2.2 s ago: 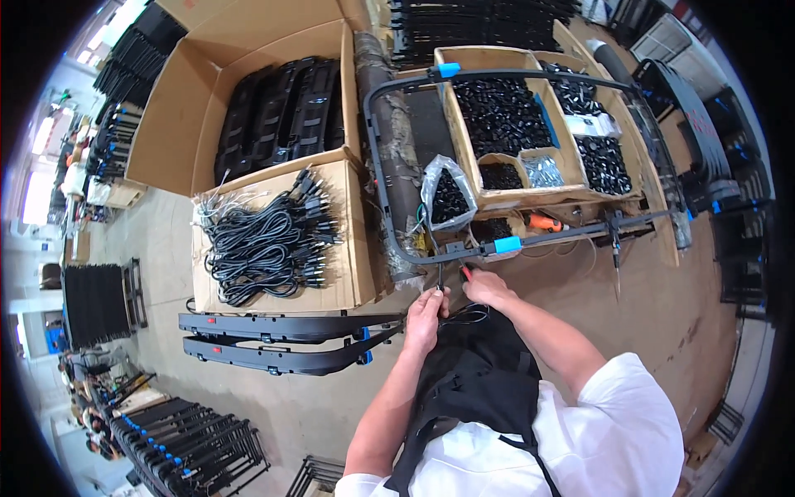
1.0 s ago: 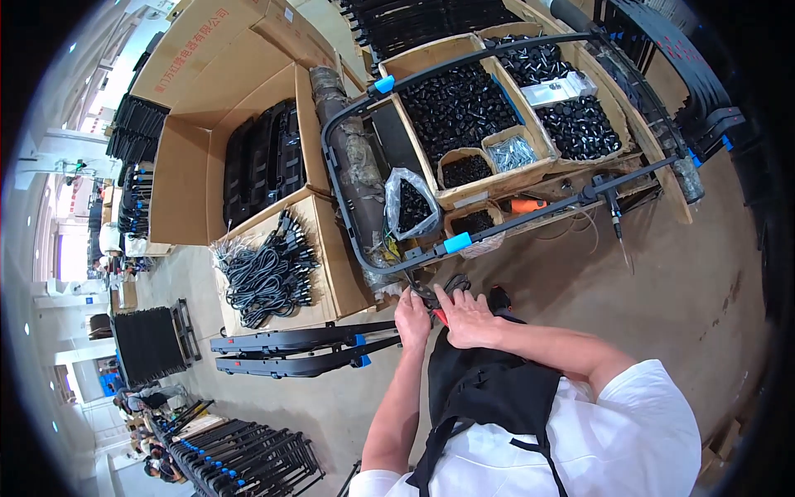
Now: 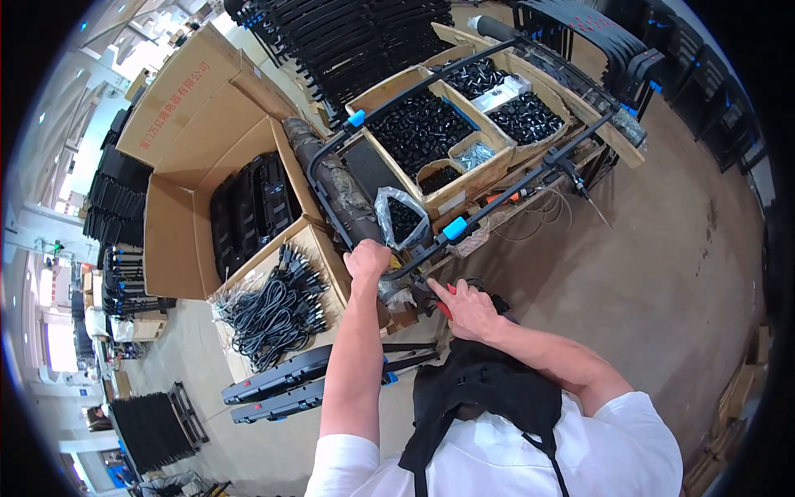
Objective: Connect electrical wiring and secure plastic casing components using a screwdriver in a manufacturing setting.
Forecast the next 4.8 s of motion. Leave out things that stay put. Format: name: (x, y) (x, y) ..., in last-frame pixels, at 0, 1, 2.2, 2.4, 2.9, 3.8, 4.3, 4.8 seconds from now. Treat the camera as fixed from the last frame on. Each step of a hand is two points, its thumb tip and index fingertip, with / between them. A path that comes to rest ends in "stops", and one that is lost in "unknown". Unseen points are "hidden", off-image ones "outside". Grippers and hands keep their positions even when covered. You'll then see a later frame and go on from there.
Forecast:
red-handled pliers: (442, 307) (437, 296) (435, 289) (436, 289) (436, 293) (457, 270) (481, 267) (456, 274)
black power cord: (388, 263) (389, 243) (384, 238) (385, 234) (388, 224) (384, 223) stops
left hand: (384, 249)/(374, 255) (395, 242)/(388, 246) (391, 243)/(385, 249) (389, 245)/(384, 251) (385, 250)/(379, 257) (388, 250)/(384, 258) stops
right hand: (455, 315)/(434, 280) (445, 308)/(432, 277) (442, 317)/(426, 286) (437, 312)/(431, 294) (428, 318)/(421, 319) (465, 306)/(461, 308) (489, 298)/(490, 296) (456, 290)/(465, 292)

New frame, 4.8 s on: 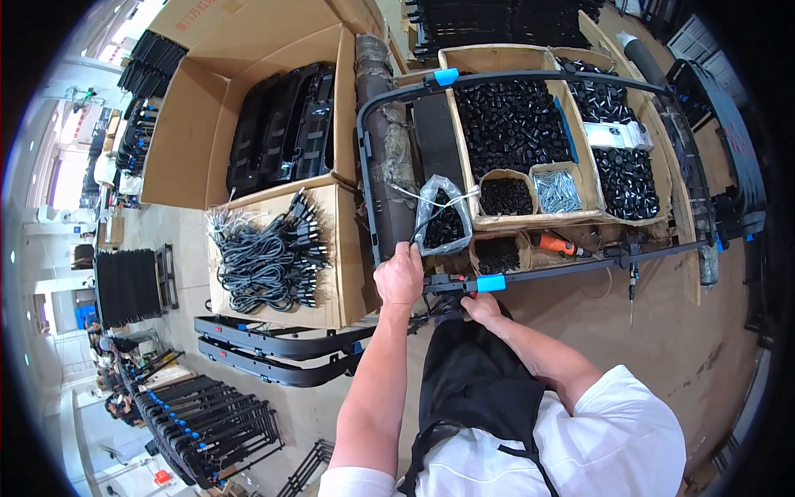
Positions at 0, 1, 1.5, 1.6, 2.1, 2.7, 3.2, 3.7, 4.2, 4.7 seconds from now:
red-handled pliers: (468, 298) (457, 275) stops
black power cord: (412, 242) (413, 243) (438, 214) stops
black vented plastic casing cover: (314, 128) (314, 128) (314, 128) (313, 120) (305, 96) (408, 250) (406, 176) (398, 186) stops
left hand: (415, 245)/(408, 255) (418, 249)/(412, 251) (320, 147)/(314, 152) (327, 148)/(315, 152) (313, 131)/(310, 132) (366, 280)/(379, 282) (342, 256)/(358, 236) (395, 263)/(377, 245) (388, 266)/(372, 247) (512, 300)/(512, 294)
right hand: (461, 300)/(469, 304) (463, 293)/(459, 300) (542, 322)/(541, 327) (547, 334)/(547, 336) (524, 339)/(527, 334) (476, 202)/(464, 147) (427, 169)/(425, 170) (420, 184)/(417, 183) (416, 188)/(417, 187) (566, 267)/(560, 274)

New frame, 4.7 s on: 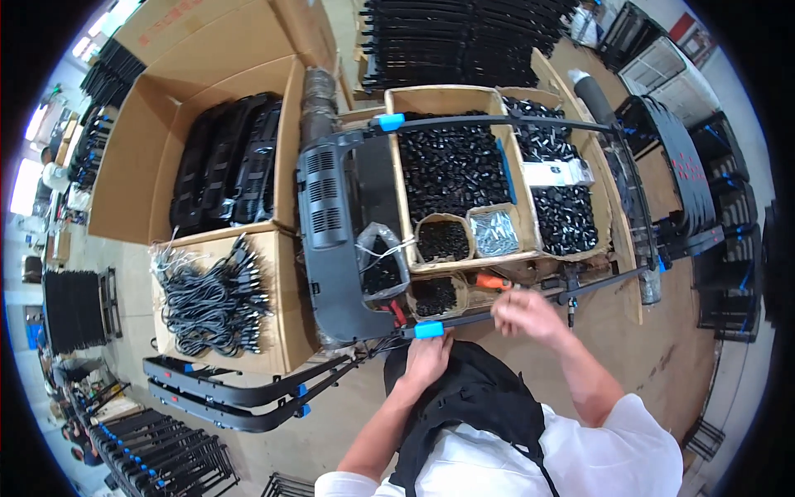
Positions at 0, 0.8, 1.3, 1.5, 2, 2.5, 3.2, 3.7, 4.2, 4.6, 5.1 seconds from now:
orange pneumatic screwdriver: (493, 282) (488, 283) (518, 294) (510, 315) (522, 350) (506, 348) (457, 336) (418, 284) (339, 227) (314, 215) (307, 218)
handful of small black screws: hidden hidden hidden (437, 298) (429, 292) (430, 324) (388, 353) (373, 303) (356, 276) (363, 276) (364, 274)
left hand: (446, 339)/(446, 333) (433, 305)/(432, 297) (435, 286)/(433, 287) (431, 281)/(438, 287) (426, 277)/(437, 277) (431, 311)/(438, 311) (367, 331)/(383, 335) (358, 281)/(372, 277) (337, 256)/(351, 247) (347, 259)/(361, 251) (349, 257)/(364, 249)
right hand: (498, 308)/(492, 314) (475, 278)/(470, 283) (511, 286)/(505, 282) (504, 306)/(500, 300) (501, 358)/(505, 330) (484, 363)/(476, 332) (433, 350)/(421, 320) (400, 302)/(395, 266) (321, 247)/(319, 211) (301, 235)/(296, 206) (297, 239)/(289, 221)

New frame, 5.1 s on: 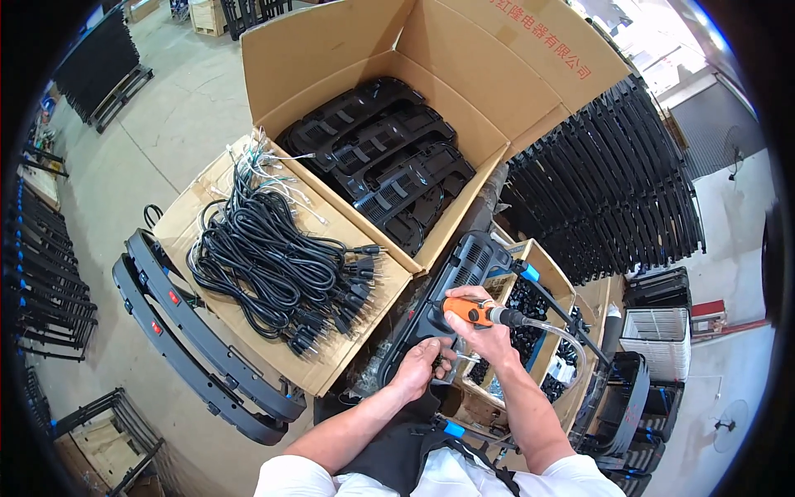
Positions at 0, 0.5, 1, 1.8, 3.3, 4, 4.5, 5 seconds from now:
orange pneumatic screwdriver: (472, 311) (477, 314) (514, 415) (503, 460) (475, 446) (463, 442) (472, 443) (467, 448)
handful of small black screws: (437, 362) (435, 364) (432, 401) (430, 439) hidden (388, 431) (396, 434) (400, 427)
left hand: (438, 342)/(450, 344) (439, 344)/(448, 346) (434, 375)/(443, 383) (430, 420)/(439, 422) (420, 389)/(424, 381) (392, 409)/(400, 419) (401, 415)/(410, 417) (399, 405)/(411, 409)
right hand: (449, 316)/(454, 296) (454, 319)/(466, 292) (495, 419)/(511, 393) (483, 464)/(495, 444) (455, 447)/(469, 427) (444, 446)/(449, 427) (450, 448)/(461, 425) (444, 453)/(457, 429)

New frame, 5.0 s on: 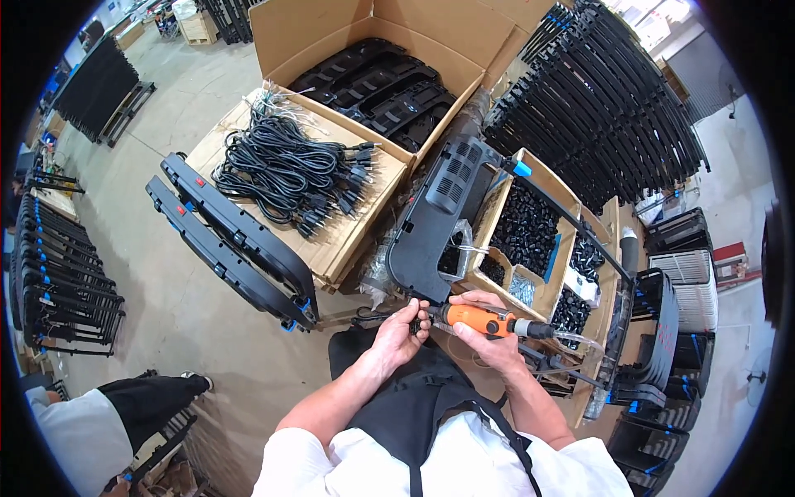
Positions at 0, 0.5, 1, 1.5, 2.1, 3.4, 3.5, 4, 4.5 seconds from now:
orange pneumatic screwdriver: (482, 321) (473, 318) (453, 300) (447, 298) (485, 300) (440, 243) (435, 242) (457, 231) (510, 232)
handful of small black screws: (415, 326) (417, 320) (412, 329) (404, 331) (414, 310) (432, 296) (426, 297) (415, 281) (440, 249)
left hand: (411, 299)/(424, 304) (414, 295)/(429, 298) (413, 304)/(427, 309) (410, 310)/(417, 312) (407, 283)/(419, 289) (425, 274)/(436, 280) (425, 273)/(437, 281) (419, 259)/(426, 264) (435, 221)/(447, 227)
right hand: (458, 329)/(467, 298) (450, 324)/(459, 294) (432, 304)/(436, 280) (426, 306)/(426, 282) (463, 311)/(468, 277) (418, 253)/(414, 232) (420, 253)/(417, 232) (434, 244)/(437, 211) (490, 240)/(498, 209)

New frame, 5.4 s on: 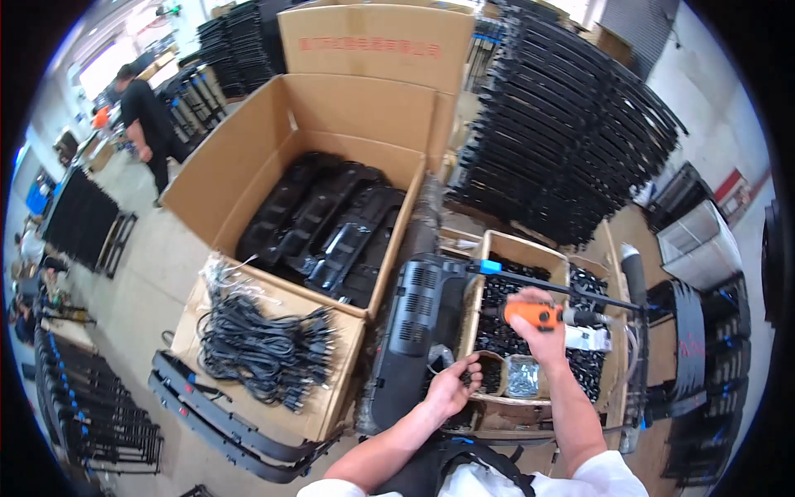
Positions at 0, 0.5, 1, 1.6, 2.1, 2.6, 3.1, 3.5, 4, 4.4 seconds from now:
orange pneumatic screwdriver: (532, 314) (513, 249) (498, 239) (488, 232) (499, 234) (472, 226) (460, 228) stops
left hand: (467, 360)/(478, 358) (465, 370)/(476, 374) (463, 367)/(475, 369) (460, 323)/(468, 321) (467, 276)/(460, 261) (450, 267)/(444, 255) (437, 267)/(429, 256) (412, 263)/(406, 254) (408, 274)/(405, 265) (419, 260)/(422, 254)
right hand: (515, 320)/(525, 293) (496, 254)/(504, 235) (481, 250)/(485, 233) (473, 247)/(475, 232) (477, 248)/(478, 232) (457, 240)/(457, 222) (447, 242)/(446, 227) stops

